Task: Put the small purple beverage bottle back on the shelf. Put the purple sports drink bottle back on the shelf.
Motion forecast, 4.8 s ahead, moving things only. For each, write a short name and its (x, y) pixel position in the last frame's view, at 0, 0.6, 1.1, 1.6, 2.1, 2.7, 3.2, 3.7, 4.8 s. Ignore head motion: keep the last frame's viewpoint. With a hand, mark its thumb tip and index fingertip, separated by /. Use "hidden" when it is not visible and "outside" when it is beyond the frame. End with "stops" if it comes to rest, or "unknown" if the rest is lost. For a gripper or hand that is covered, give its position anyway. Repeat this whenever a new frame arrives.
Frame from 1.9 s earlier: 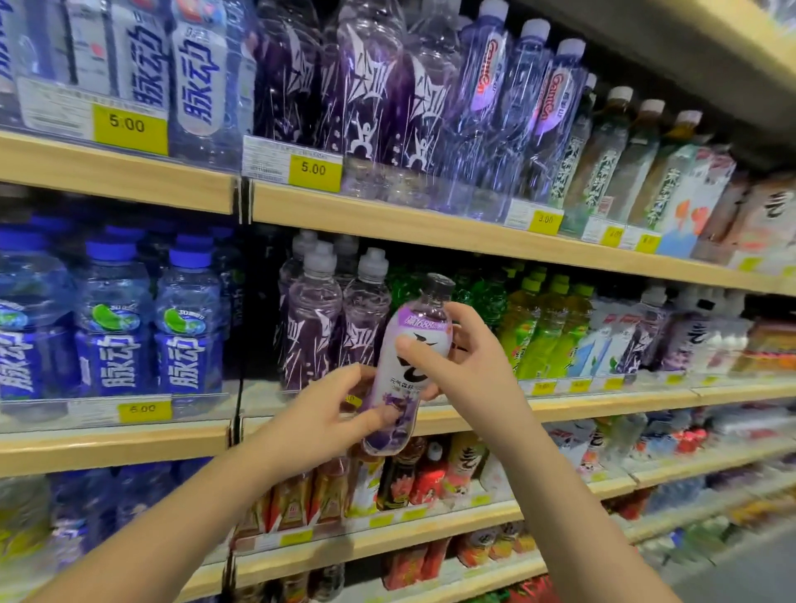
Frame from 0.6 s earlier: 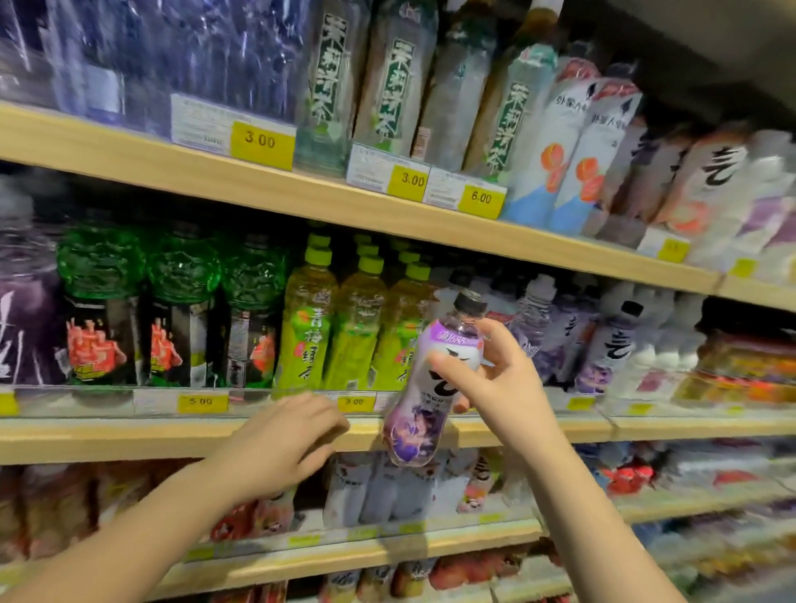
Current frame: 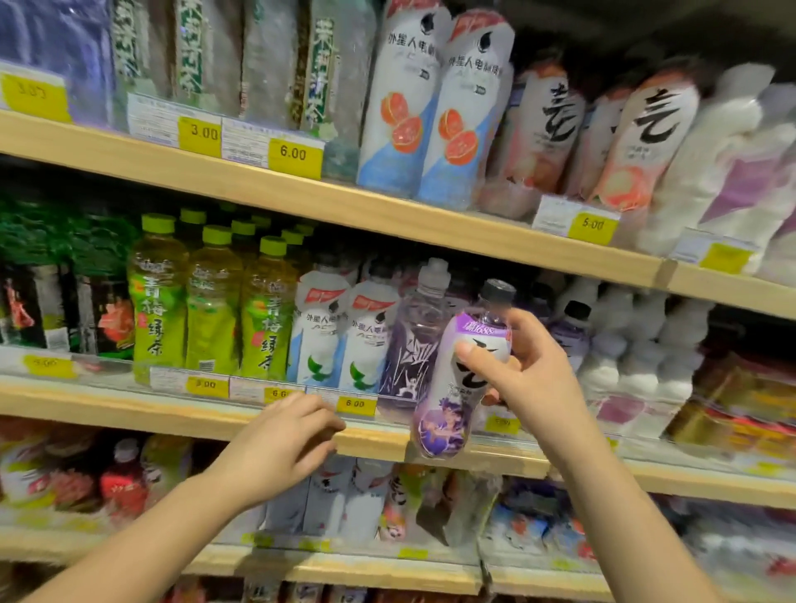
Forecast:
small purple-and-white bottle with black cap: (463, 369) (517, 341) (509, 355) (498, 356) stops
purple sports drink bottle with white cap: (414, 342) (414, 342) (414, 342) (414, 342) (414, 342) (414, 342) (414, 342) (414, 342) (448, 346)
left hand: (338, 442)/(347, 423) (368, 446)/(378, 431) (365, 447)/(377, 432) (367, 448)/(377, 431) (365, 447)/(377, 434) (366, 445)/(378, 433) (389, 403)/(390, 392) (452, 323)/(431, 309) (481, 359)/(464, 311)
right hand: (458, 343)/(488, 307) (529, 327)/(544, 288) (518, 333)/(530, 319) (500, 347)/(524, 352) (500, 345)/(531, 331) (503, 372)/(537, 335) (452, 450)/(454, 426) (442, 471)/(443, 444) (444, 465)/(443, 445)

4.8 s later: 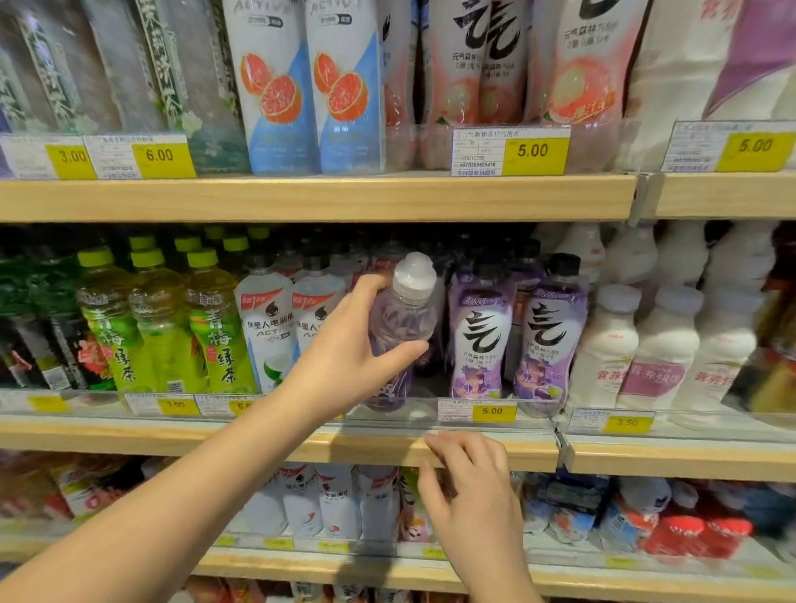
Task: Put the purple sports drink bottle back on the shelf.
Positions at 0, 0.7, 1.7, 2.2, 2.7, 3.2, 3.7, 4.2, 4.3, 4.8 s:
purple sports drink bottle with white cap: (398, 333) (271, 330) outside outside outside outside outside outside outside outside
left hand: (427, 345)/(403, 291) (270, 328)/(241, 257) outside outside outside outside outside outside outside outside
right hand: (422, 466)/(422, 443) (367, 468)/(364, 454) (151, 459)/(149, 445) (27, 457)/(13, 435) outside outside outside outside outside outside

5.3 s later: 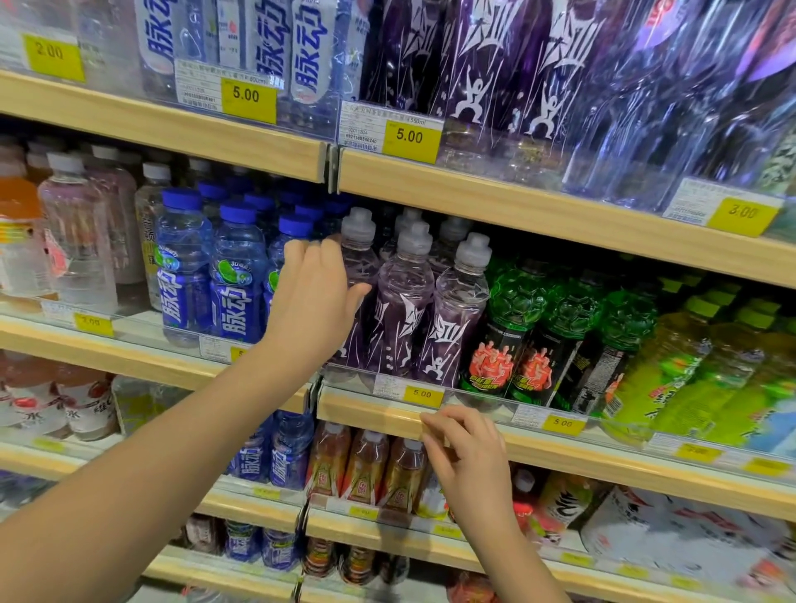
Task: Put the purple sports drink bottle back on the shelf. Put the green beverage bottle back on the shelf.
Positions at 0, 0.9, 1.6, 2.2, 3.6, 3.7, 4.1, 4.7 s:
green-and-pink bottle with green cap: (560, 504) (560, 504) (560, 504) (560, 504) (569, 500) (570, 498) (586, 515) (712, 574)
left hand: (367, 283)/(333, 264) (368, 360)/(346, 287) (533, 586)/(530, 516) outside/(595, 566) (522, 598)/(526, 557) (521, 602)/(526, 558) (527, 597)/(529, 554) outside/(574, 579)
right hand: (425, 438)/(423, 419) (434, 443)/(433, 418) outside/(585, 558) outside/(663, 575) (556, 505)/(599, 525) (553, 502)/(601, 531) (569, 519)/(599, 523) (705, 590)/(716, 551)

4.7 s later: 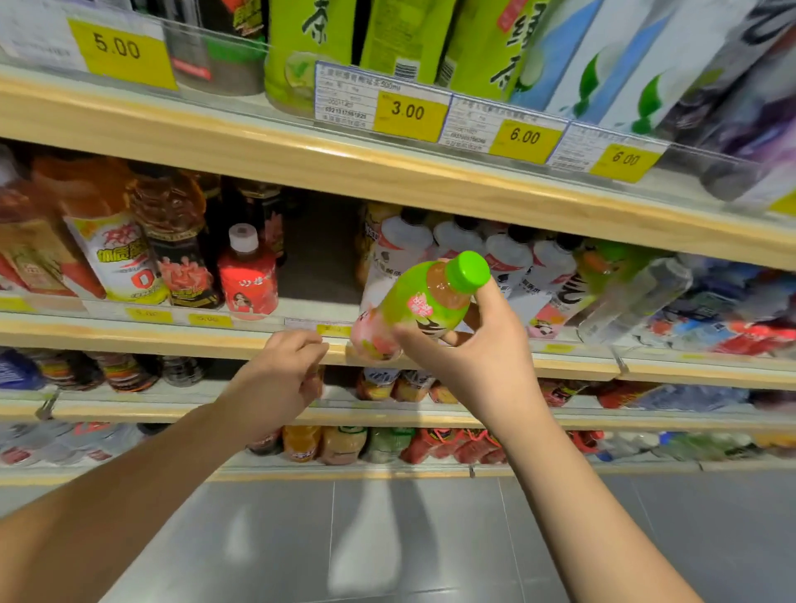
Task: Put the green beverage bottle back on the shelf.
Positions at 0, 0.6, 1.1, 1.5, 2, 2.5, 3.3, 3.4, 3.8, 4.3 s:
green-and-pink bottle with green cap: (417, 306) (641, 357) (671, 337) (675, 324) (666, 305) (627, 297) (620, 296) (617, 295) (606, 295) (603, 301)
left hand: (312, 378)/(324, 350) (427, 391)/(427, 355) (488, 383)/(496, 356) (532, 382)/(537, 356) (551, 382)/(556, 361) (545, 389)/(545, 368) (543, 395)/(546, 374) (541, 395)/(545, 372) (543, 390)/(543, 372) (485, 393)/(479, 356)
right hand: (397, 326)/(428, 277) (640, 384)/(656, 332) (668, 349)/(693, 312) (685, 341)/(689, 306) (675, 323)/(686, 302) (621, 306)/(655, 313) (605, 302)/(667, 316) (602, 301)/(666, 314) (606, 294)/(646, 312) (616, 338)/(630, 288)

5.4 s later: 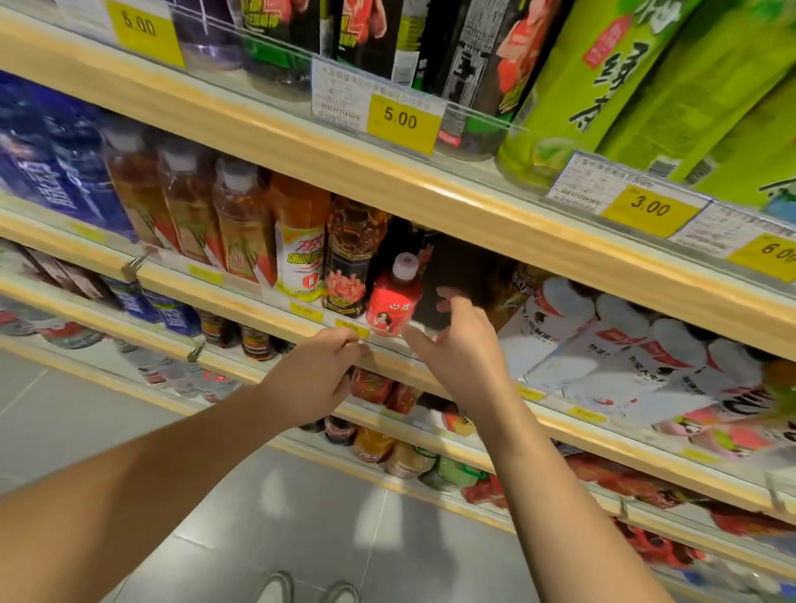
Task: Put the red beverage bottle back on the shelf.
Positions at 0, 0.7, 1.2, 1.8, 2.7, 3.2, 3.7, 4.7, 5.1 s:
small red bottle with white cap: (393, 298) (397, 296) (448, 321) (651, 424) outside outside outside outside outside
left hand: (349, 374)/(366, 348) (350, 375)/(372, 343) (366, 377)/(385, 346) (509, 437)/(520, 426) (738, 524)/(721, 512) outside outside outside outside
right hand: (403, 319)/(439, 286) (374, 299)/(410, 299) (423, 324)/(460, 309) (661, 413)/(677, 390) outside outside outside outside outside

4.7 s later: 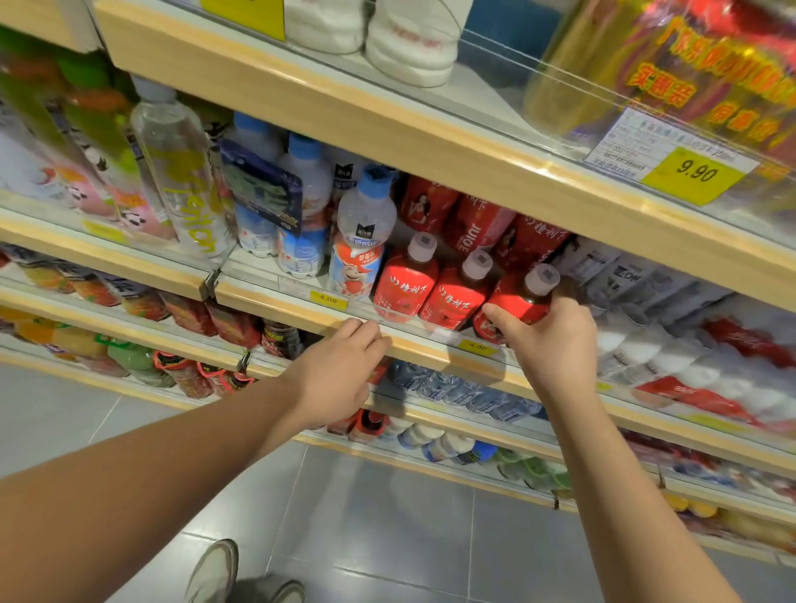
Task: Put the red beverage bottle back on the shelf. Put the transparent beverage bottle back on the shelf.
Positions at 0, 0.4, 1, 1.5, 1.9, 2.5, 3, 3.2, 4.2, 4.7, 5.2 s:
transparent bottle with white cap and yellow lettering: (182, 174) (182, 174) (182, 174) (182, 174) (182, 174) (182, 174) (173, 174) (200, 180) (50, 163) outside outside
left hand: (371, 372)/(398, 327) (373, 375)/(396, 328) (371, 376)/(395, 330) (365, 378)/(389, 334) (302, 349)/(314, 309) (62, 291)/(89, 258) (42, 277)/(83, 244) (47, 291)/(87, 248) outside/(18, 223) outside outside
right hand: (486, 304)/(526, 330) (484, 302)/(519, 323) (537, 279)/(526, 270) (512, 298)/(522, 302) (393, 341)/(396, 309) (138, 231)/(182, 196) (125, 133)/(152, 176) (140, 145)/(183, 192) outside outside outside

